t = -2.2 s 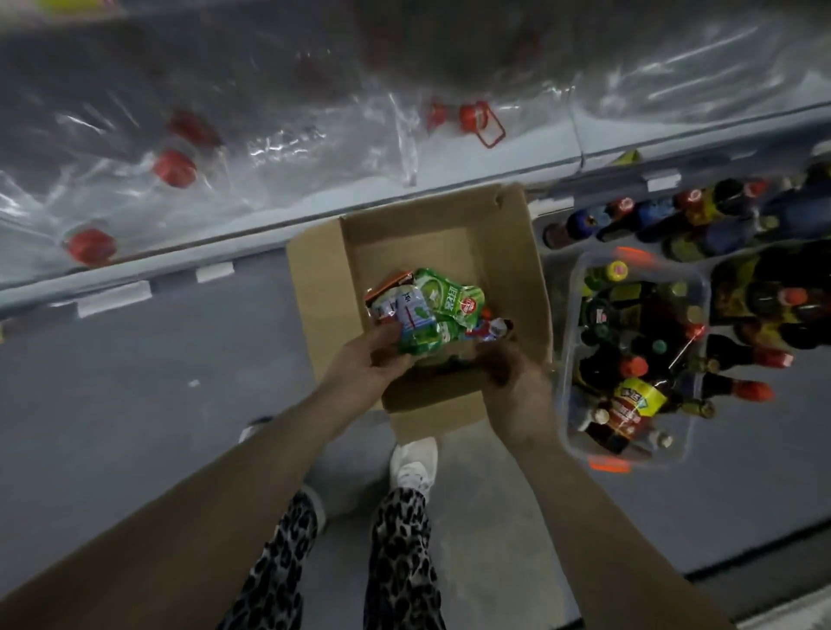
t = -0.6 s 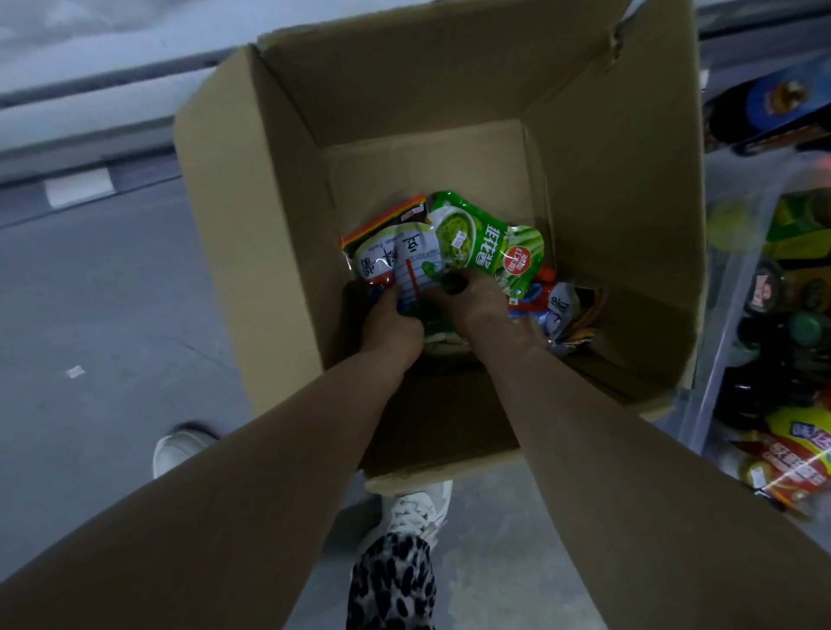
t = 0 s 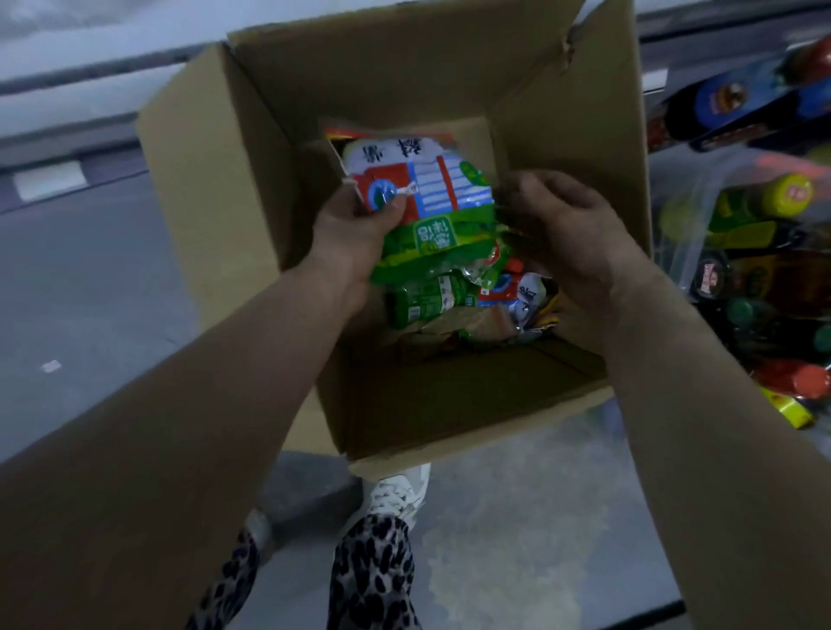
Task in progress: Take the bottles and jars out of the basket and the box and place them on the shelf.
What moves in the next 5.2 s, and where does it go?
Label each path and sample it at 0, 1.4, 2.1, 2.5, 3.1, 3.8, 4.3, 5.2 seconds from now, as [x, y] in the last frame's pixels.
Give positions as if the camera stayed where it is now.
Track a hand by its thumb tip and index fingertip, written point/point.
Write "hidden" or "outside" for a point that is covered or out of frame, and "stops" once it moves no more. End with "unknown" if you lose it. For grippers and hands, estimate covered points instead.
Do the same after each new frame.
green and white bean paste packet: [418, 208] [374, 236] hidden hidden hidden hidden hidden hidden
green and white bean paste packets: [519, 301] [552, 286] hidden hidden hidden hidden hidden hidden
left hand: [407, 203]/[395, 190] [349, 282]/[351, 223] unknown
right hand: [517, 184]/[504, 186] [561, 321]/[564, 285] unknown

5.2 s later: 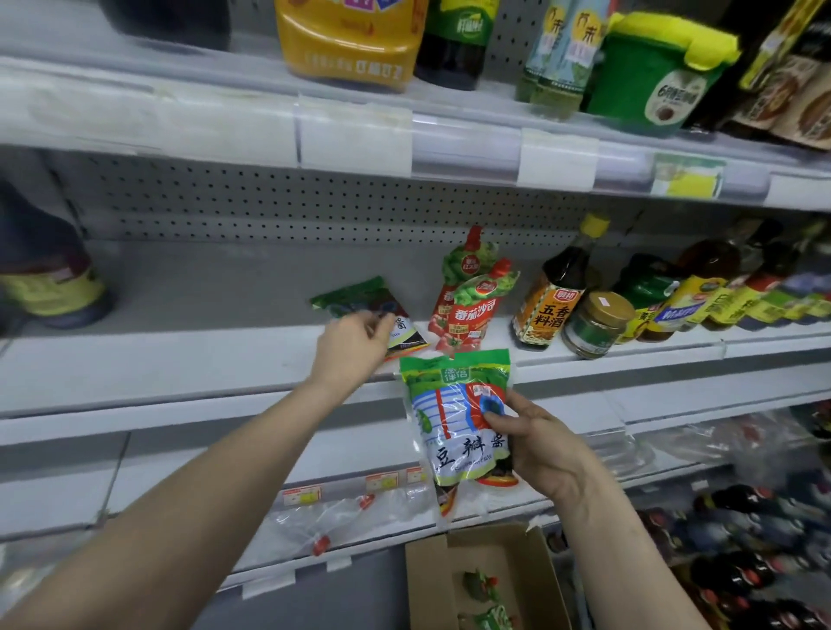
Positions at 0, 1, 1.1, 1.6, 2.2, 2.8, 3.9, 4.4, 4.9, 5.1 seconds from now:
green and white bean paste packet: [374, 316] [349, 313] [348, 312] [352, 300] [359, 294] [377, 324] hidden hidden hidden hidden
green and white bean paste packets: [458, 418] [378, 329] stops
left hand: [390, 318]/[382, 340] [355, 320]/[352, 322] [352, 322]/[351, 319] [356, 302]/[352, 305] [354, 297]/[343, 283] [550, 465]/[549, 468] [498, 584]/[502, 565] [475, 579]/[483, 564] [479, 582]/[481, 575] [484, 576]/[483, 569]
right hand: [478, 423]/[470, 394] [419, 349]/[401, 319] [418, 351]/[402, 320] [419, 359]/[406, 330] [431, 367]/[419, 337] [587, 482]/[579, 478] [536, 616]/[535, 623] [500, 620]/outside [483, 613]/[486, 626] [492, 609]/[498, 616]

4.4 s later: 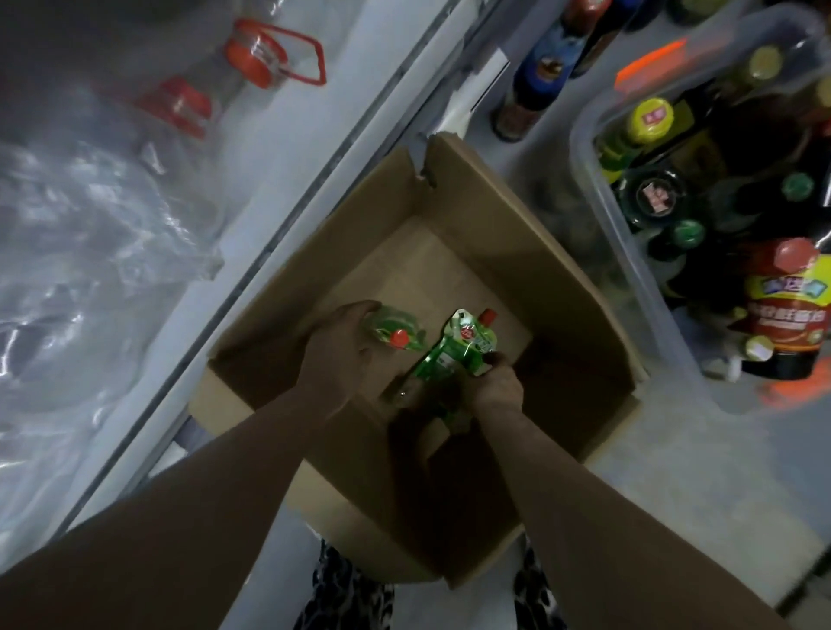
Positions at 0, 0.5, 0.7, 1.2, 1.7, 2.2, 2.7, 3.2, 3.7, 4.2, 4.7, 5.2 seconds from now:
green sauce pouch with red spout: [392, 330] [398, 331] [396, 327] [408, 301] hidden hidden hidden hidden hidden hidden hidden hidden
green sauce pouch with red spout: [453, 353] [443, 358] [449, 343] [548, 307] hidden hidden hidden hidden hidden hidden hidden hidden
left hand: [370, 350]/[374, 304] [387, 337]/[388, 318] [385, 328]/[380, 312] [392, 310]/[370, 276] unknown
right hand: [458, 362]/[485, 357] [432, 354]/[449, 358] [438, 351]/[458, 340] [540, 329]/[566, 293] unknown

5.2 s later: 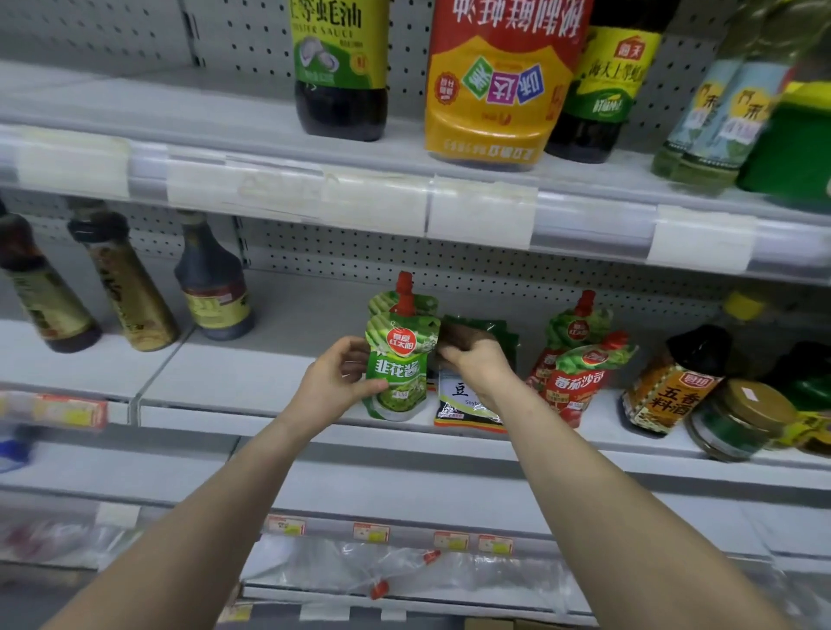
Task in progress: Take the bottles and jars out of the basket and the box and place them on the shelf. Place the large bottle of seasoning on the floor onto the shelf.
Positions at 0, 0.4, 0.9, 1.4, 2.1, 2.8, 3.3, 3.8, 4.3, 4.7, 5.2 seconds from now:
left hand: [387, 386]/[372, 353] [407, 388]/[376, 355] outside/[777, 608] outside outside outside outside outside outside outside outside
right hand: [440, 350]/[439, 332] [484, 387]/[476, 361] outside/[787, 597] outside outside outside outside outside outside outside outside

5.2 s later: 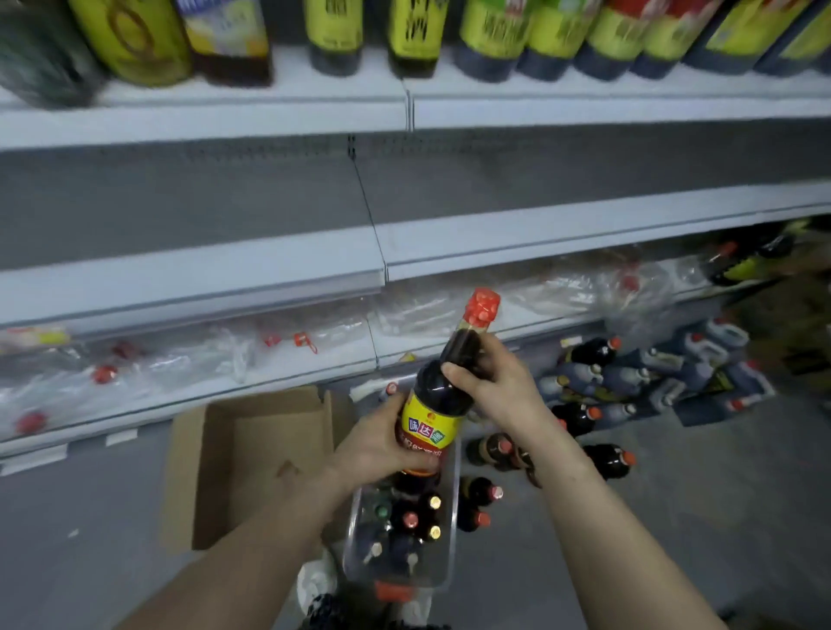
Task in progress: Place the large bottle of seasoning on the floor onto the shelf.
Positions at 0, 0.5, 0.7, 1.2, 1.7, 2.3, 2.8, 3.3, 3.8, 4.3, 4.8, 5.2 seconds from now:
soy sauce bottle with red cap and yellow-red label: [439, 400] [535, 141] outside outside hidden hidden outside outside hidden outside outside outside
left hand: [436, 467]/[421, 407] [555, 249]/[510, 159] [686, 80]/outside outside unknown
right hand: [441, 368]/[452, 340] outside outside outside unknown

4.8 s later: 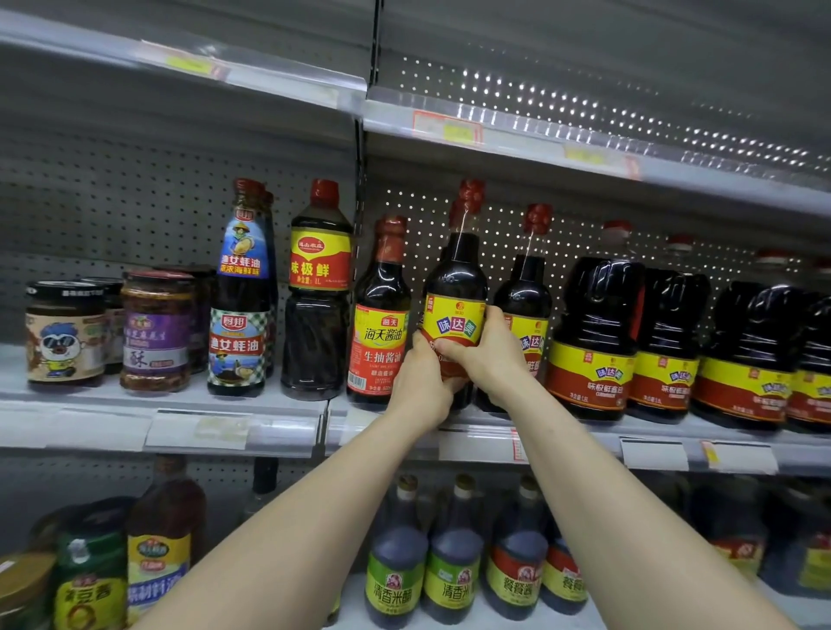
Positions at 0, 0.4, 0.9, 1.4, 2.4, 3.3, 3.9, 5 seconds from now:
left hand: [462, 375]/[428, 333] [451, 379]/[427, 341] [451, 395]/[435, 343] outside/[319, 589] outside outside unknown
right hand: [434, 342]/[469, 313] [430, 347]/[463, 319] [462, 379]/[475, 344] outside/[356, 581] outside outside outside outside

